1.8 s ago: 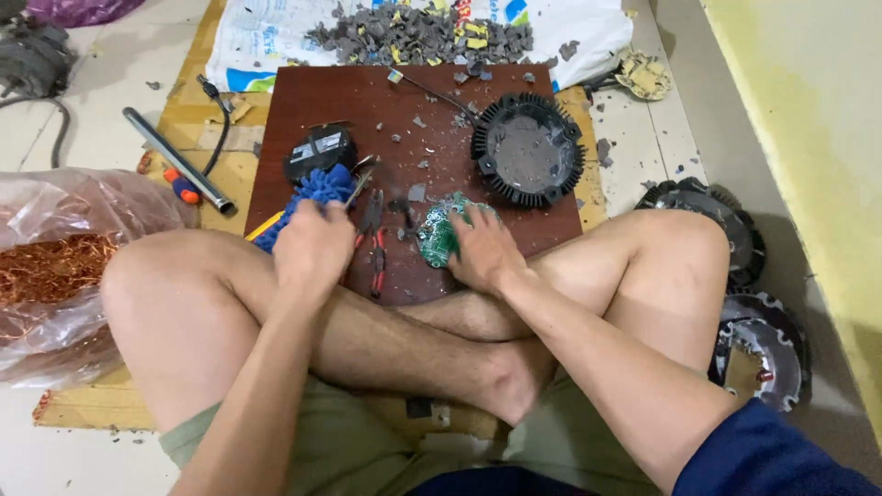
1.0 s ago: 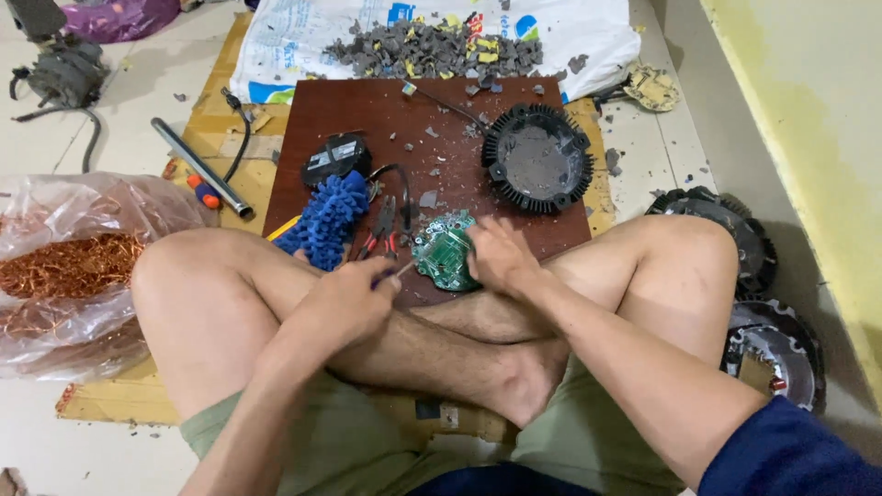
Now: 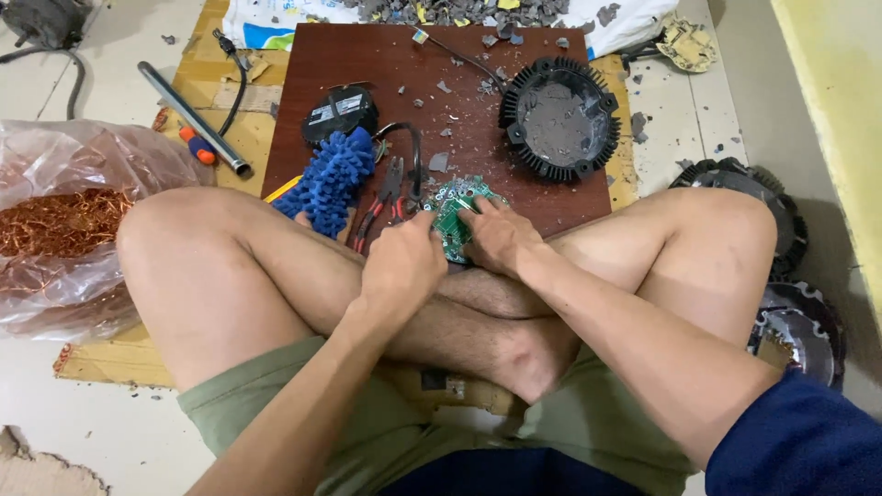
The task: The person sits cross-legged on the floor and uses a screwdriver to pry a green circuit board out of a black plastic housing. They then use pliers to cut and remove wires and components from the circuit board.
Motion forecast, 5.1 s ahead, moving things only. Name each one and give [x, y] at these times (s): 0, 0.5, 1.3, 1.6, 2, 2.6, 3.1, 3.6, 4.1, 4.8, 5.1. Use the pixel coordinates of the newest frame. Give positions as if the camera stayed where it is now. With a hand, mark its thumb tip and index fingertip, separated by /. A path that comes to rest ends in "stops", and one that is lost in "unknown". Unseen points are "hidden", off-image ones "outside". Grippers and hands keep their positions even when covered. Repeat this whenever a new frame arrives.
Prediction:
green circuit board: [459, 216] [455, 206] [458, 209] [459, 211] [456, 209] [464, 213] [463, 213] [460, 217] [469, 211] [483, 199] [482, 201]
blue-handled screwdriver: hidden hidden hidden hidden hidden hidden hidden [416, 217] [438, 213] hidden hidden
left hand: [432, 238]/[431, 224] [434, 243]/[441, 236] [434, 243]/[441, 239] [435, 232]/[443, 226] [435, 237]/[443, 231] [433, 228]/[446, 222] [419, 236]/[433, 231] [421, 226]/[432, 217] [439, 219]/[451, 213] [461, 209]/[468, 208] [467, 198]/[474, 206]
right hand: [465, 250]/[457, 215] [467, 250]/[458, 215] [462, 255]/[463, 216] [462, 256]/[464, 217] [461, 256]/[463, 218] [466, 257]/[466, 219] [465, 259]/[464, 218] [459, 260]/[463, 224] [470, 253]/[466, 216] [479, 253]/[474, 212] [475, 256]/[472, 232]

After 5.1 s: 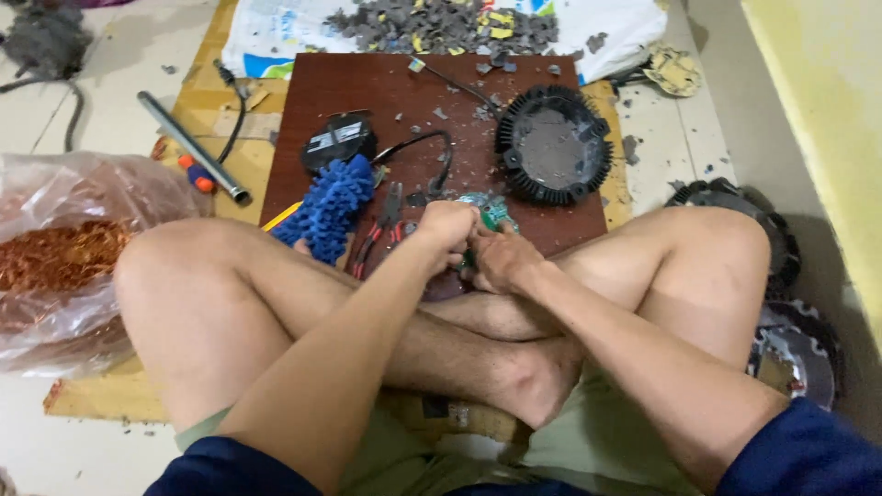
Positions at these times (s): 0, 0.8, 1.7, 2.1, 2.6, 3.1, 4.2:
green circuit board: [487, 220] [466, 223] [473, 247] [473, 248] [470, 248] [467, 248] [488, 222]
left hand: [472, 218]/[479, 225] [478, 258]/[477, 265] [442, 258]/[453, 253] [440, 256]/[451, 252] [443, 260]/[451, 254] [444, 265]/[455, 256] [394, 214]/[384, 191]
right hand: [480, 275]/[477, 250] [473, 273]/[476, 252] [496, 210]/[496, 205] [501, 214]/[495, 211] [502, 214]/[498, 213] [495, 219]/[493, 211] [513, 197]/[518, 191]

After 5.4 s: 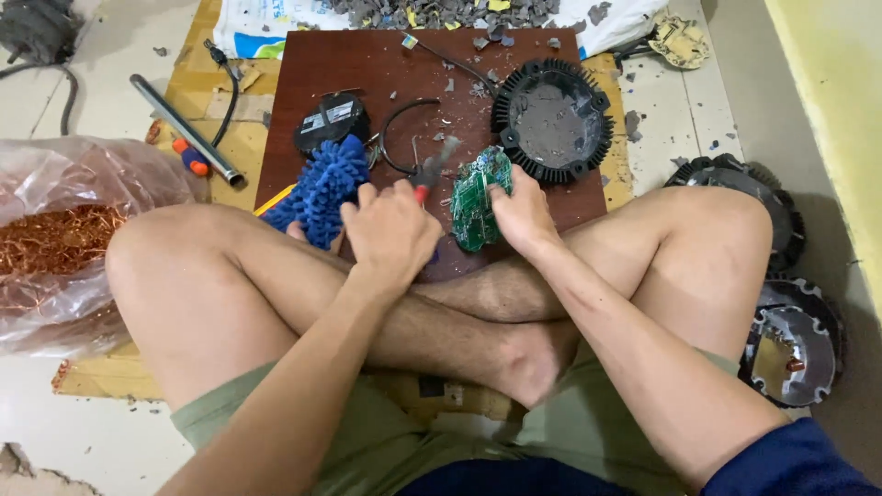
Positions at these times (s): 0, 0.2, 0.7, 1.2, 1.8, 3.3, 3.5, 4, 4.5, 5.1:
green circuit board: [478, 200] [477, 197] [480, 199] [474, 204] [466, 201] [478, 208] [476, 210] [478, 211] [481, 220] [478, 221]
red and black pliers: [425, 182] [449, 189] [455, 211] [436, 225] [436, 236] [424, 191] [437, 194] [447, 199] [449, 233] [436, 241]
left hand: [412, 206]/[407, 204] [436, 212]/[424, 197] [461, 218]/[467, 220] [447, 221]/[459, 230] [442, 226]/[459, 230] [410, 209]/[397, 198] [426, 212]/[413, 206] [440, 210]/[423, 205] [468, 210]/[467, 230] [451, 217]/[460, 235]
right hand: [479, 186]/[503, 167] [475, 204]/[491, 171] [471, 202]/[472, 177] [463, 207]/[464, 176] [467, 210]/[461, 194] [486, 190]/[488, 174] [486, 192]/[493, 177] [485, 184]/[490, 180] [485, 186]/[486, 188] [463, 177]/[476, 176]

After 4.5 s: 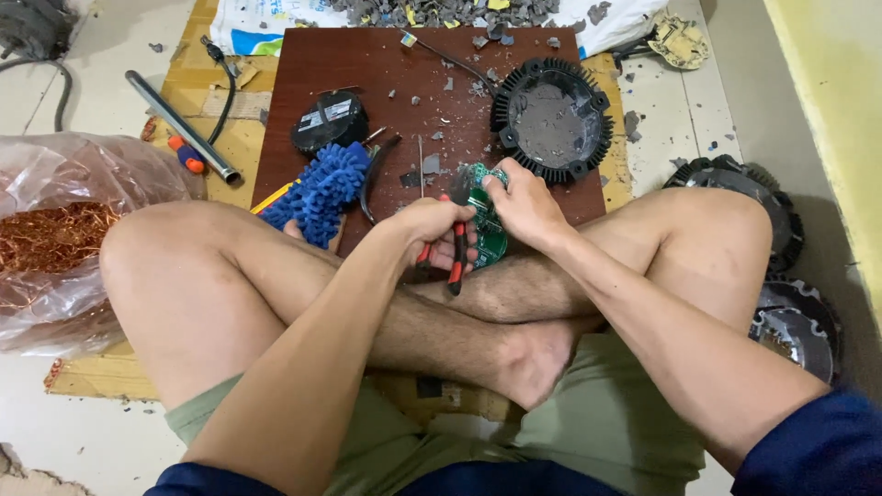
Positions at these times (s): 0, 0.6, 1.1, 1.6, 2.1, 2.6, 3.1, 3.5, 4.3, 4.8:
green circuit board: [484, 216] [480, 218] [465, 167] [491, 203] [490, 203] [491, 186] [496, 195] [493, 190] [500, 181] [492, 178]
red and black pliers: [451, 229] [414, 245] [380, 238] [376, 190] [384, 212] [384, 201] [393, 210] [402, 204] [430, 194] [408, 242]
left hand: [470, 206]/[468, 227] [453, 213]/[461, 231] [432, 196]/[443, 212] [373, 202]/[386, 156] [390, 202]/[396, 174] [379, 205]/[366, 200] [394, 193]/[401, 171] [393, 210]/[394, 198] [434, 211]/[415, 213] [440, 200]/[446, 216]
right hand: [488, 183]/[489, 185] [467, 174]/[479, 172] [505, 160]/[499, 157] [517, 158]/[513, 165] [511, 155]/[507, 170] [541, 152]/[530, 172] [545, 157]/[534, 182] [541, 152]/[528, 183] [557, 142]/[541, 177] [550, 139]/[534, 162]

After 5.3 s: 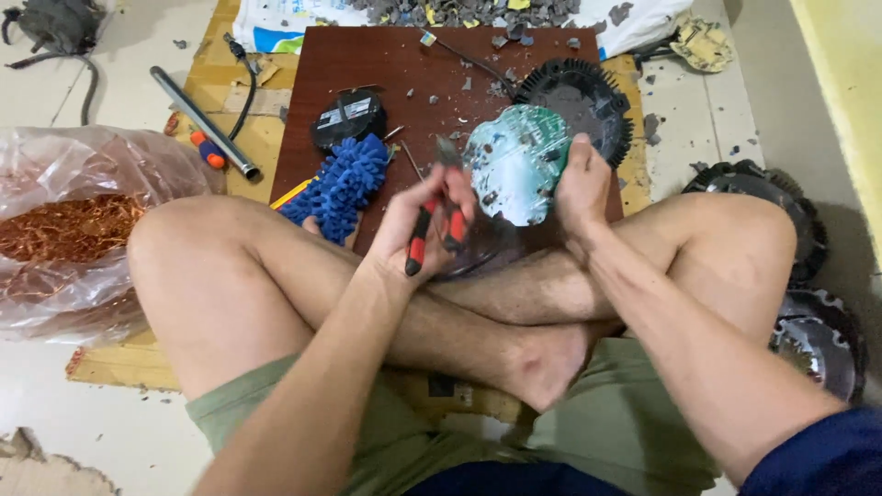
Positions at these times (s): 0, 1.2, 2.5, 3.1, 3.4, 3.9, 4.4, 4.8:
green circuit board: [515, 165] [475, 241] [493, 223] [491, 217] [496, 221] [483, 220] stops
blue-handled screwdriver: [413, 164] [413, 164] [413, 164] [408, 168] [419, 209] [435, 207] [445, 238] [445, 239]
red and black pliers: [441, 204] [477, 207] [407, 157] [381, 217] stops
left hand: [441, 160]/[455, 172] [468, 189]/[458, 196] [398, 187]/[391, 174] [432, 197]/[416, 194] [393, 167]/[388, 169] [427, 238]/[431, 228] [423, 260]/[426, 265] [427, 257]/[432, 266]
right hand: [581, 140]/[558, 167] [645, 139]/[641, 132] [514, 202]/[541, 187] [485, 244]/[492, 210] [488, 243]/[506, 215] [485, 247]/[495, 206] stops

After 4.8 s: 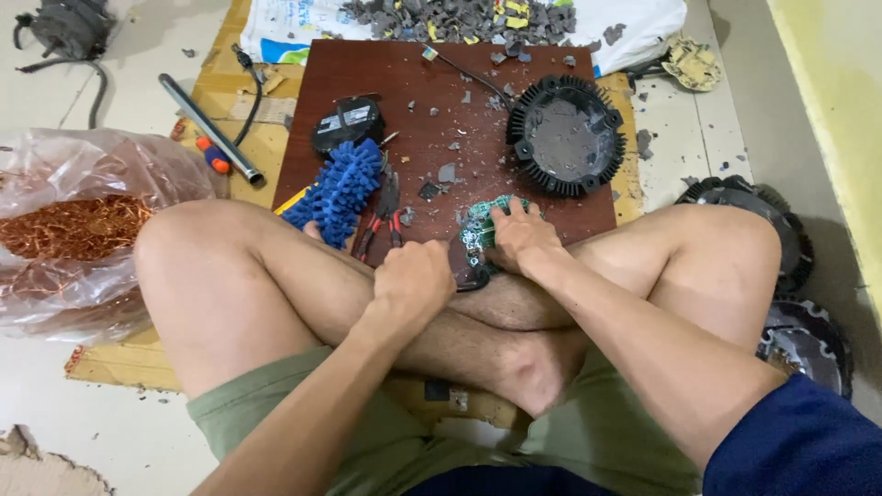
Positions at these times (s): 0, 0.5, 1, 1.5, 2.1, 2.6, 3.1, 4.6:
green circuit board: [487, 227] [491, 227] [504, 231] [487, 232] [498, 221] [495, 222] [510, 202] [502, 201]
blue-handled screwdriver: [451, 241] [452, 240] [454, 240] [455, 239] [425, 207] [441, 135] stops
red and black pliers: [383, 214] [383, 214] [383, 214] [383, 214] [383, 214] [397, 192] [389, 175] [451, 192]
left hand: [431, 260]/[436, 270] [459, 273]/[453, 245] [475, 261]/[467, 254] [449, 247]/[457, 246] [395, 210]/[370, 210] [390, 224]/[368, 216] [384, 207]/[371, 199] [446, 210]/[427, 190]
right hand: [484, 249]/[495, 214] [498, 238]/[501, 211] [506, 249]/[514, 217] [483, 253]/[502, 214] [504, 231]/[531, 201] [513, 224]/[559, 197] [522, 183]/[530, 187] [516, 163]/[538, 162]

